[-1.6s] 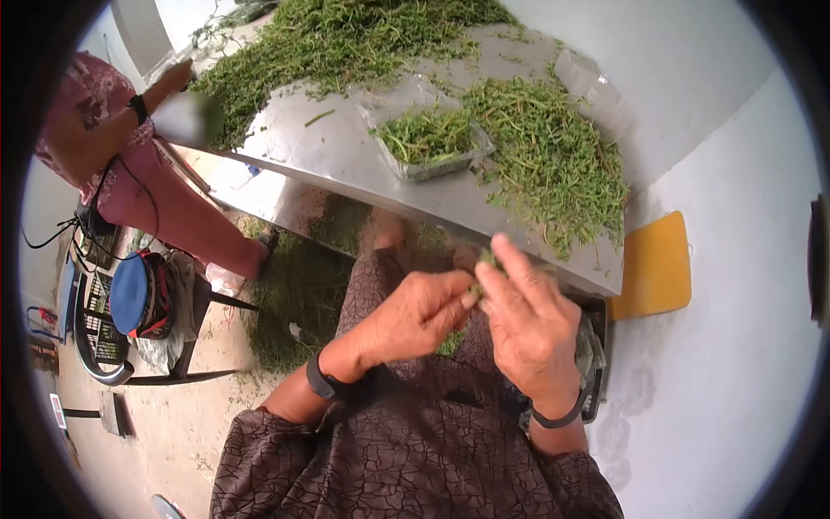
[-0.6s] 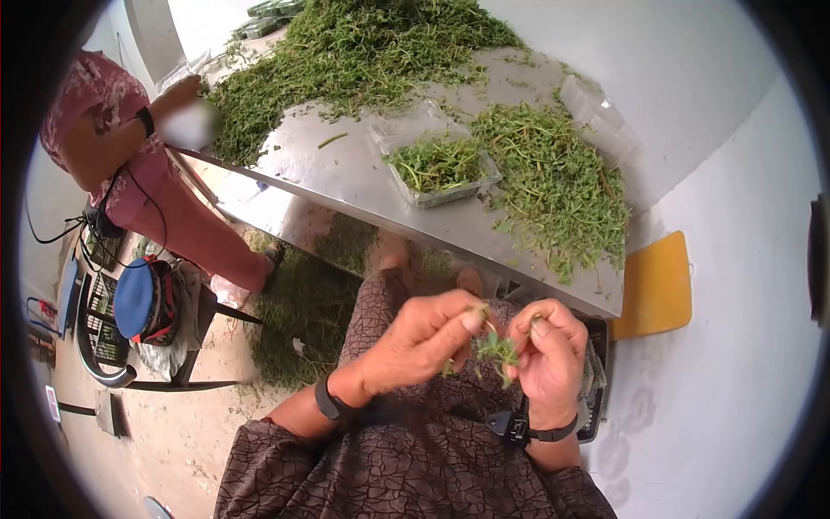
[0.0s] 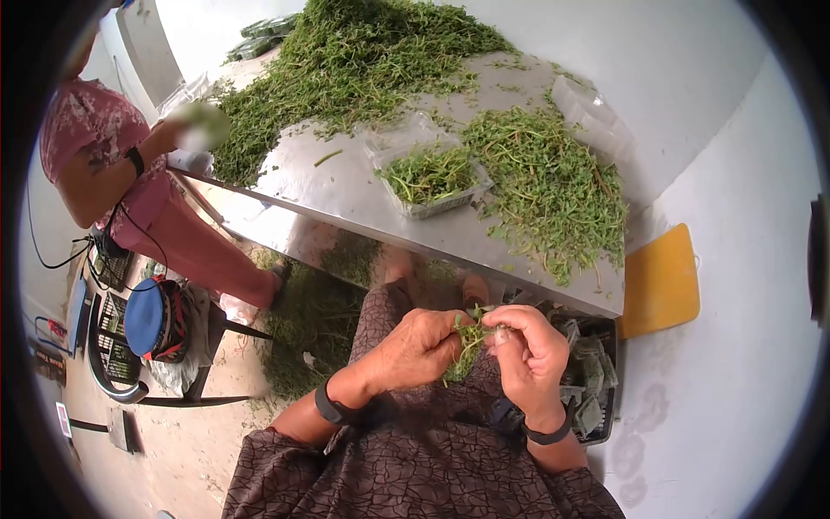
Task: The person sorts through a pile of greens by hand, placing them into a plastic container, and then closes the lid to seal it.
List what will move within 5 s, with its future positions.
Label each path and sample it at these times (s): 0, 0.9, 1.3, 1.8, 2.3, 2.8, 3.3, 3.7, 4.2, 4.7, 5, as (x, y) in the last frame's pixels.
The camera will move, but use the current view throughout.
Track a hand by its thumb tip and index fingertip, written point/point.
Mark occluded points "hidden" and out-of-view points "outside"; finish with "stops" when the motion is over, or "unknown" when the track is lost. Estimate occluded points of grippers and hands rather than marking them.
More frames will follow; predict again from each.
leafy green sprig: (468, 343) (474, 340) (480, 341) (479, 296) (483, 254) hidden hidden hidden hidden hidden hidden
left hand: (462, 340)/(466, 340) (467, 346)/(468, 339) (467, 348)/(464, 343) (478, 291)/(497, 299) (478, 254)/(484, 247) (445, 142)/(437, 121) (371, 146)/(376, 137) (386, 163)/(395, 149) (387, 162)/(391, 151) (387, 160)/(393, 151) (388, 167)/(398, 150)
right hand: (499, 331)/(494, 319) (482, 350)/(479, 338) (484, 351)/(482, 341) (518, 304)/(515, 297) (507, 280)/(511, 257) (523, 275)/(522, 267) (523, 271)/(520, 271) (523, 271)/(518, 273) unknown

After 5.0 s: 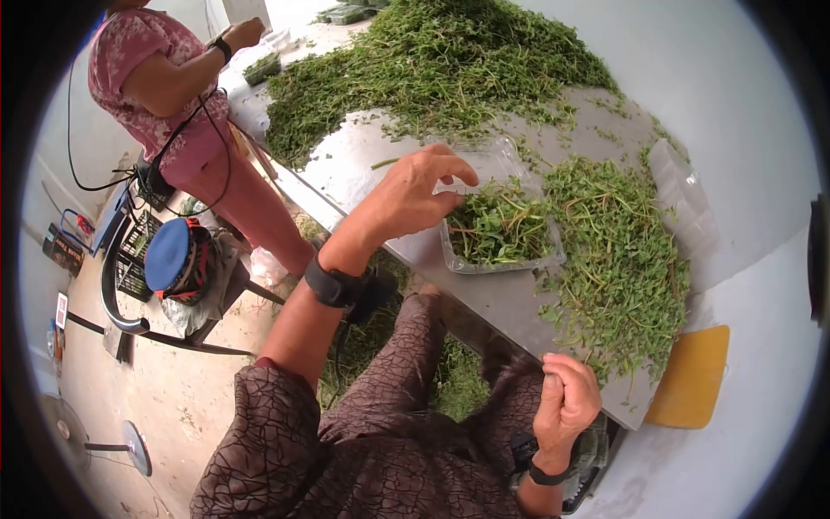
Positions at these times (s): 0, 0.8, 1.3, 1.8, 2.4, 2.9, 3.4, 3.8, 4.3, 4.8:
clear plastic clamshell container: (497, 215) (497, 215) (497, 215) (497, 215) (497, 215) (497, 215) (497, 215) (491, 231) (481, 230) (497, 231)
left hand: (454, 200)/(470, 184) (455, 195)/(467, 192) (453, 173)/(450, 172) (435, 140)/(440, 156) (406, 130)/(418, 155) (341, 259)/(337, 259) (423, 232)/(446, 210) (448, 280)/(460, 258) (508, 311)/(515, 255) (473, 291)/(472, 255)

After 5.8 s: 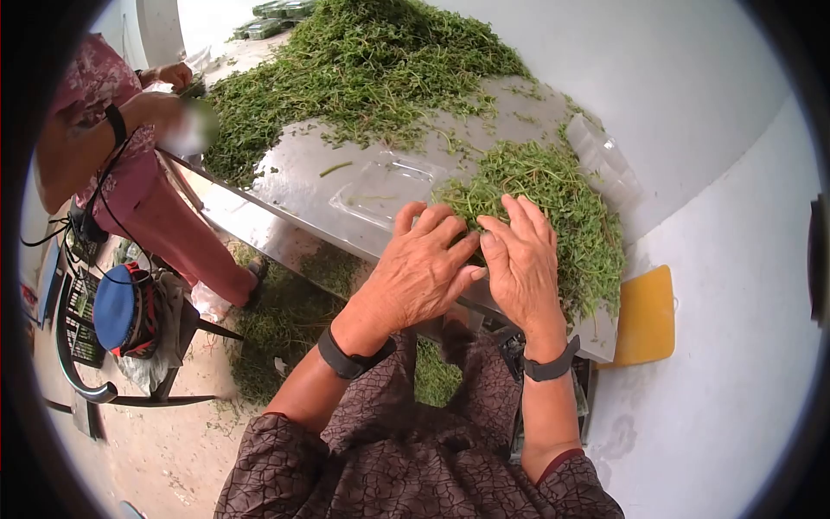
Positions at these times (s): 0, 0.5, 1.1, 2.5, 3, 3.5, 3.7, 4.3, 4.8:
left hand: (479, 272)/(475, 239) (462, 242)/(457, 213) (415, 193)/(430, 172) (469, 270)/(469, 237) (458, 273)/(465, 235) (435, 275)/(440, 240) (438, 292)/(459, 261) (434, 282)/(439, 255) (325, 227)/(335, 216)
right hand: (487, 235)/(492, 217) (514, 228)/(511, 211) (523, 230)/(527, 201) (495, 257)/(504, 224) (514, 222)/(518, 199) (508, 210)/(511, 194) (538, 244)/(530, 223) (592, 301)/(593, 284) (504, 292)/(519, 256)

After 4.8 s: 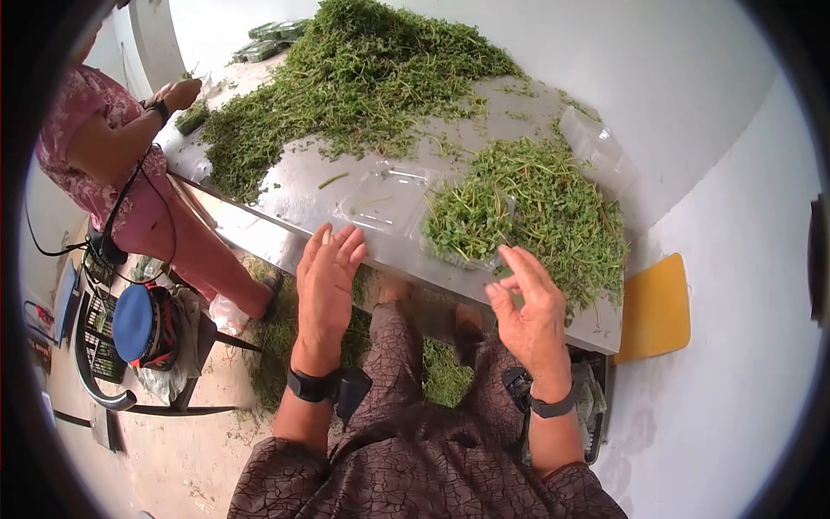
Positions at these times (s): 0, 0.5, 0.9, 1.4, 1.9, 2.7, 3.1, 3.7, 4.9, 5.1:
clear plastic clamshell container: (438, 217) (441, 224) (450, 246) (444, 244) (458, 247) (471, 242) (475, 242) (480, 231) (477, 343) (474, 346)
left hand: (322, 234)/(333, 224) (319, 228)/(349, 210) (352, 232)/(357, 194) (387, 219)/(369, 174) (394, 214)/(393, 182) (419, 213)/(422, 194) (421, 215)/(418, 205) (427, 216)/(423, 210) (432, 325)/(425, 320) (430, 315)/(431, 312)
right hand: (494, 286)/(506, 249) (506, 282)/(505, 262) (539, 289)/(527, 258) (473, 259)/(474, 234) (520, 262)/(530, 231) (519, 281)/(535, 269) (530, 256)/(557, 232) (530, 257)/(538, 236) (537, 326)/(538, 301) (532, 329)/(531, 306)

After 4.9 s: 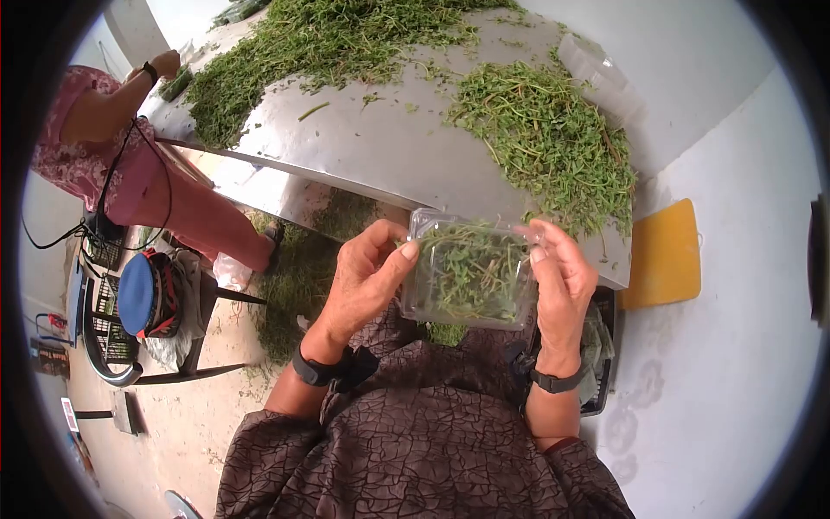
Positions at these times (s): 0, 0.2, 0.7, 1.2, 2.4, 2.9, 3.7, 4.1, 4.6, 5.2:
clear plastic clamshell container: (471, 270) (467, 273) (465, 271) (491, 176) (491, 179) stops
left hand: (415, 245)/(410, 243) (411, 234)/(415, 233) (408, 225)/(407, 221) (423, 133)/(435, 121) (445, 123)/(459, 112) (440, 128)/(451, 124) (439, 131)/(450, 134) stops
right hand: (535, 248)/(535, 220) (529, 251)/(528, 225) (539, 245)/(535, 222) (569, 182)/(559, 167) (558, 191)/(559, 168) (556, 196)/(563, 169) (554, 196)/(543, 166) (557, 190)/(535, 156) (552, 191)/(535, 162) (554, 184)/(542, 157)

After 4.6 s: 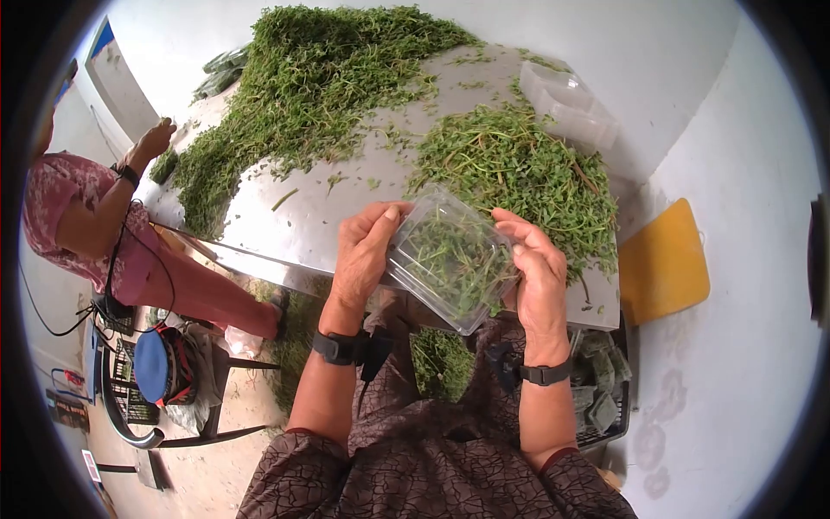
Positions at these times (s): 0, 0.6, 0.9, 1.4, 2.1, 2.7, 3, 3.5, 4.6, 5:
clear plastic clamshell container: (453, 257) (453, 257) (452, 256) (453, 256) (453, 259) (453, 259) (462, 258) (461, 255) (465, 238) (458, 229)
left hand: (392, 209)/(408, 210) (394, 209)/(412, 211) (394, 210)/(411, 212) (394, 212)/(411, 211) (396, 211)/(415, 213) (395, 207)/(407, 220) (400, 208)/(410, 223) (400, 208)/(409, 221) (392, 203)/(409, 197) (387, 216)/(386, 178)
right hand: (517, 252)/(496, 224) (518, 245)/(503, 217) (518, 244)/(504, 216) (519, 244)/(505, 217) (519, 243)/(503, 226) (521, 233)/(496, 227) (552, 233)/(522, 211) (535, 241)/(528, 221) (540, 247)/(526, 227) (522, 243)/(517, 231)

